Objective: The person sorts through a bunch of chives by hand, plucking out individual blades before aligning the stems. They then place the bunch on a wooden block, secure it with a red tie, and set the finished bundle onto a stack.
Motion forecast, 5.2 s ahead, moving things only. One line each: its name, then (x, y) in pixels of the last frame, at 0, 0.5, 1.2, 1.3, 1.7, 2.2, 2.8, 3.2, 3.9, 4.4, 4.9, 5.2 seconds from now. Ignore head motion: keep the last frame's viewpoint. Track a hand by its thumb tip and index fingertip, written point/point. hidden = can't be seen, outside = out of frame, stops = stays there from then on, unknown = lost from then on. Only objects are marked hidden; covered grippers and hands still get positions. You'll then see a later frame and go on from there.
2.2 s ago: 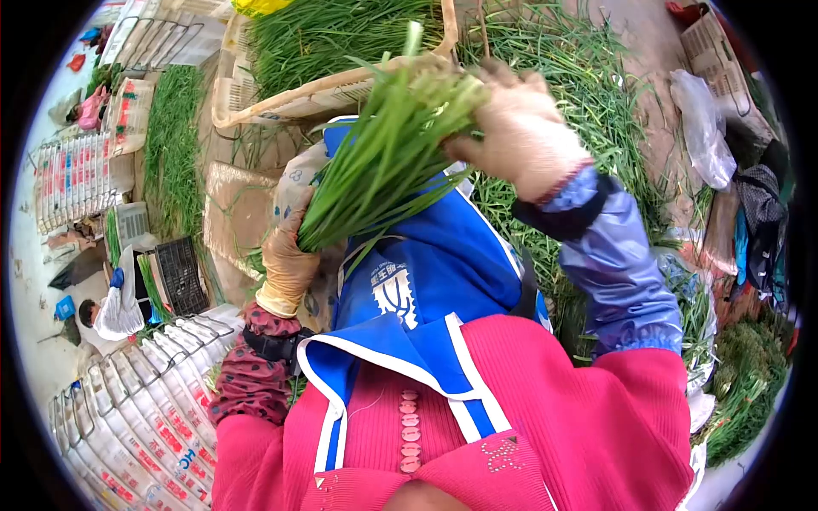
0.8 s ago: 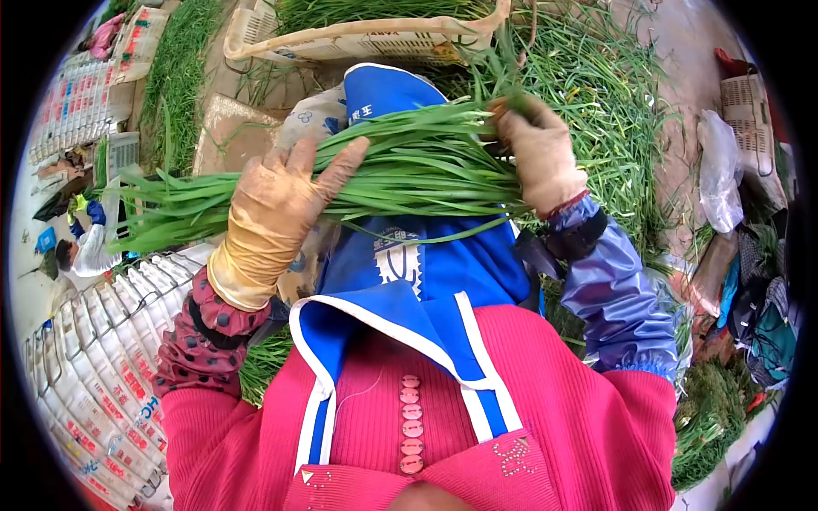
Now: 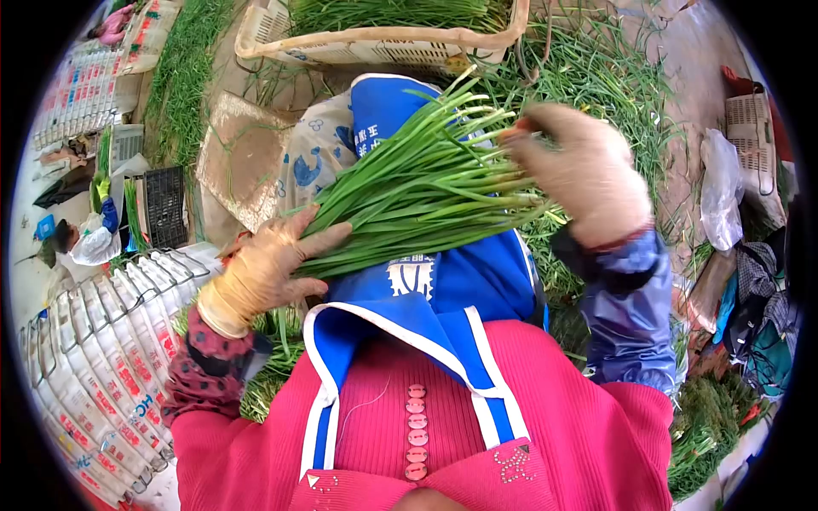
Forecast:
bunch of green chives with trimmed pale stems: (403, 192) (408, 190) (423, 195) (419, 195) (428, 182) (428, 180) (425, 182) (422, 179) (448, 191) (454, 195) (564, 149) hidden
left hand: (321, 280)/(343, 219) (419, 172)/(405, 131) (410, 179)/(390, 160) (410, 180)/(390, 163) (402, 175)/(379, 162) (396, 165)/(389, 157) (419, 105)/(425, 82) (410, 77)/(410, 55) (481, 146)/(475, 120) (486, 151)/(489, 137) (564, 111)/(561, 52) (528, 58)/(543, 20)
right hand: (516, 135)/(537, 129) (468, 147)/(471, 134) (453, 112)/(441, 67) (421, 127)/(406, 93) (574, 26)/(574, 14) (492, 91)/(484, 76) (483, 95)/(483, 79) (487, 41)/(483, 29) (525, 105)/(505, 108) (502, 203)/(515, 148) (659, 51)/(641, 32) unknown

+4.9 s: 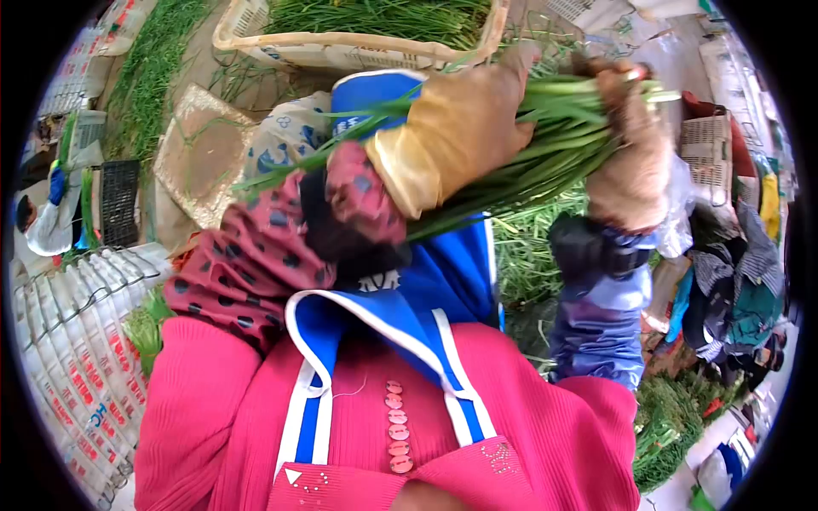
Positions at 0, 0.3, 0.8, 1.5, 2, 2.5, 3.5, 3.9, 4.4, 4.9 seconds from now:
bunch of green chives with trimmed pale stems: (530, 153) (724, 105) (733, 86) (365, 152) (343, 86) (299, 28) (196, 114) (195, 106) (179, 126) (222, 73)
left hand: (532, 122)/(536, 72) (502, 75)/(520, 43) unknown

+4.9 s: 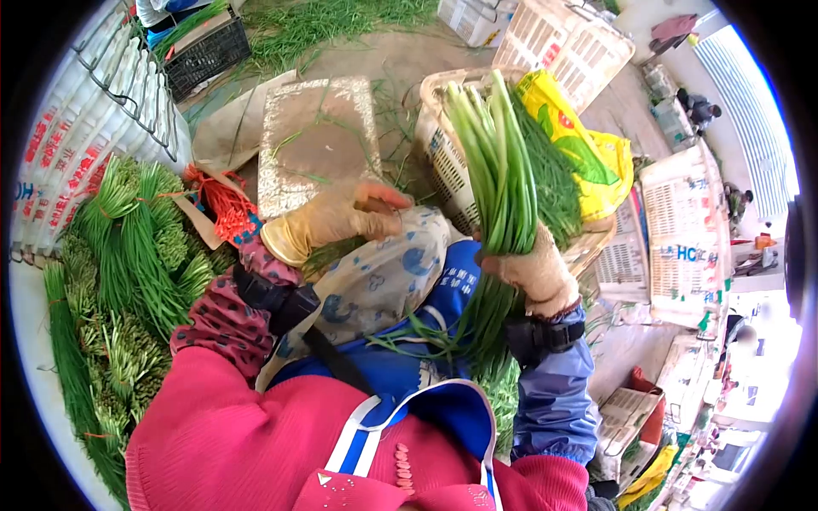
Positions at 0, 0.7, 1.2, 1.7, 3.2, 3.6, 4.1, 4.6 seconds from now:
bunch of green chives with trimmed pale stems: (505, 211) (464, 191) (478, 186) (415, 207) (411, 13) (366, 78) (355, 138) (370, 117)
left hand: (400, 220)/(405, 206) (434, 144)/(422, 155) (409, 225)/(428, 186) (400, 148)/(431, 148) outside (307, 65)/(338, 54) (345, 125)/(367, 110) (387, 115)/(393, 105)
right hand: (482, 257)/(498, 196) (478, 242)/(514, 169) (479, 239)/(524, 166) (411, 234)/(441, 170) (387, 94)/outside (413, 105)/(394, 54) (375, 133)/(368, 121) (410, 150)/(413, 72)

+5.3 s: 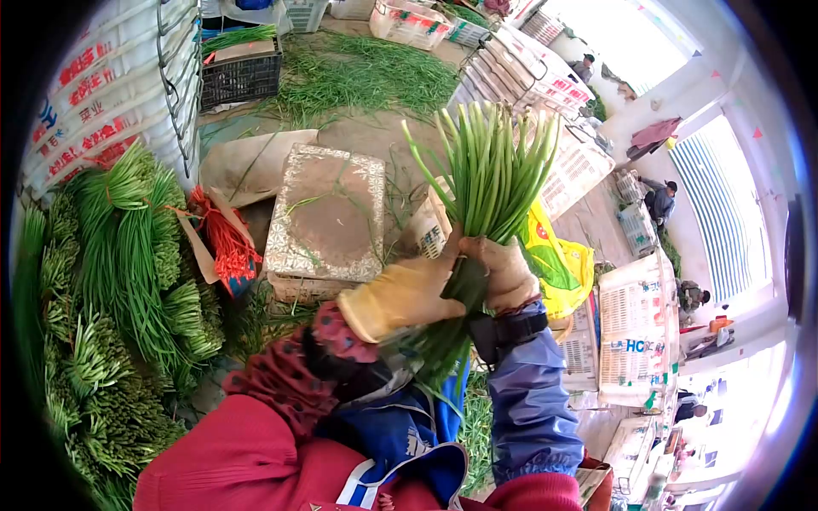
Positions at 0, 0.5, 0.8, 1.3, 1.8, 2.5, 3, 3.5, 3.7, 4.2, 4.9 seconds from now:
bunch of green chives with trimmed pale stems: (483, 230) (454, 280) (473, 313) (451, 317) (452, 326) (310, 235) (450, 217) (372, 185) (363, 236) (374, 254) (374, 254)
thin red tie: hidden hidden hidden hidden hidden (296, 242) (343, 198) (320, 225) (360, 189) stops
left hand: (461, 302)/(448, 236) (410, 188)/(398, 182) (265, 255)/(264, 254) (253, 259)/(254, 246) (256, 258)/(260, 253) (279, 261)/(270, 269) (357, 166)/(357, 168) (299, 237)/(303, 225) (306, 256)/(308, 233) (301, 259)/(307, 232) (361, 224)/(358, 210)
right hand: (464, 244)/(459, 227) (448, 331)/(443, 323) (460, 347)/(460, 348) (446, 329)/(436, 329) (446, 331)/(437, 336) (333, 254)/(332, 248) (441, 219)/(441, 218) (386, 209)/(385, 207) (359, 224)/(362, 210) (474, 259)/(480, 237) (467, 217)/(483, 205)

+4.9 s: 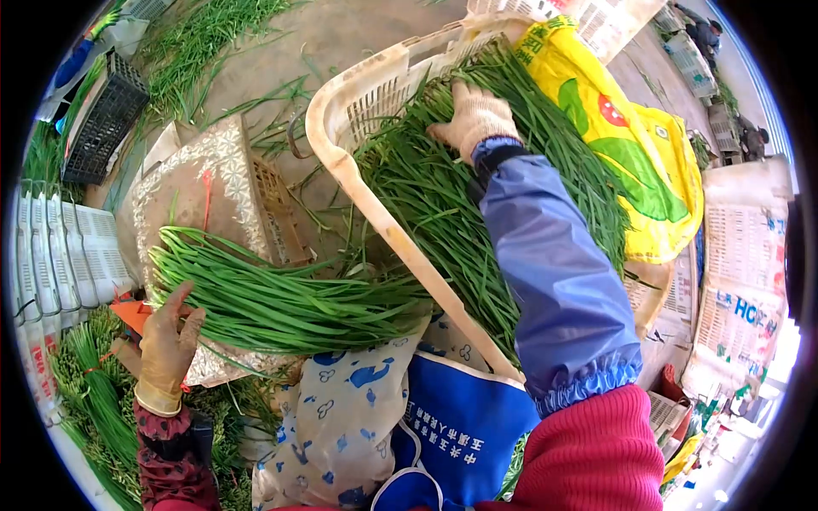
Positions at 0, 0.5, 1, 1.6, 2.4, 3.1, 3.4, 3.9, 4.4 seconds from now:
bunch of long leafy green chives: hidden hidden (475, 91) (555, 157) (638, 248) outside outside hidden (681, 367)
left hand: (200, 314)/(189, 285) (200, 300)/(191, 276) (206, 278)/(200, 256) (544, 208)/(522, 139) (410, 123)/(400, 122) outside outside outside (654, 383)/(677, 354)
right hand: (436, 127)/(464, 85) (431, 117)/(453, 103) (473, 112)/(469, 68) (549, 176)/(551, 88) (714, 239)/(697, 220) outside outside outside (675, 398)/(682, 363)

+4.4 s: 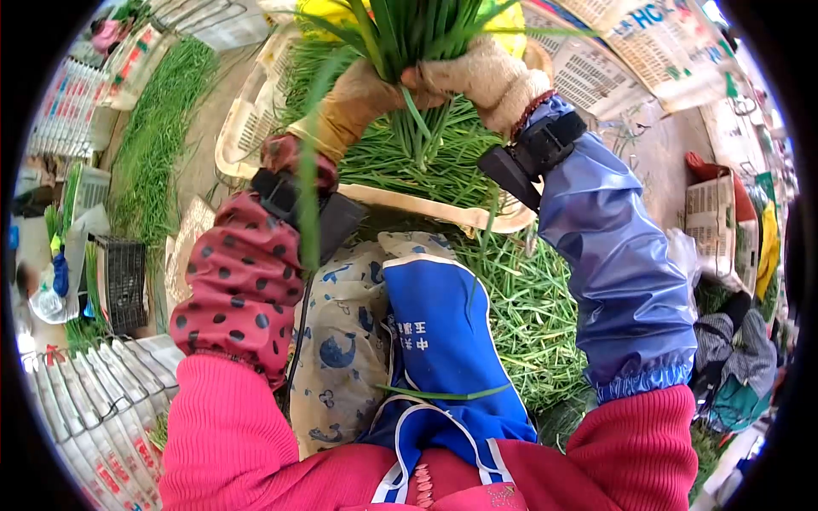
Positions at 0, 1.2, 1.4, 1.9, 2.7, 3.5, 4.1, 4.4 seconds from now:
bunch of long leafy green chives: (412, 64) (559, 184) (579, 272) (607, 283) (554, 340) (554, 333) (475, 288) (523, 331)
left hand: (422, 94)/(422, 64) (500, 168)/(553, 170) (555, 202)/(587, 209) (610, 312)/(619, 286) (559, 353)/(568, 301) (551, 347)/(564, 327) (496, 361)/(514, 294) (504, 442)/(549, 310)
right hand: (409, 78)/(405, 63) (605, 159)/(592, 138) (604, 305)/(609, 269) (613, 397)/(625, 376) (601, 401)/(584, 378) (560, 421)/(558, 420) (703, 433)/(689, 434) (607, 337)/(596, 325)

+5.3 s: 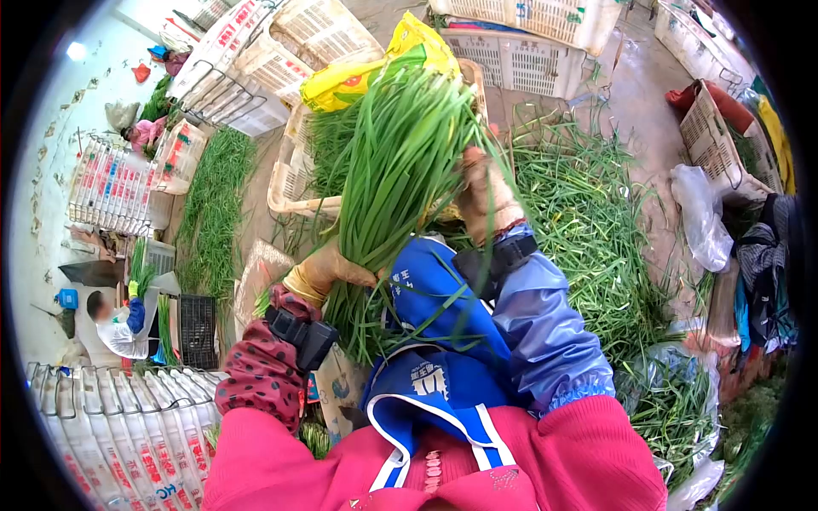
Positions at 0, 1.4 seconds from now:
bunch of long leafy green chives: (390, 185) (432, 276)
left hand: (373, 286)/(390, 255) (375, 344)/(403, 312)
right hand: (480, 138)/(478, 123) (558, 261)/(556, 252)

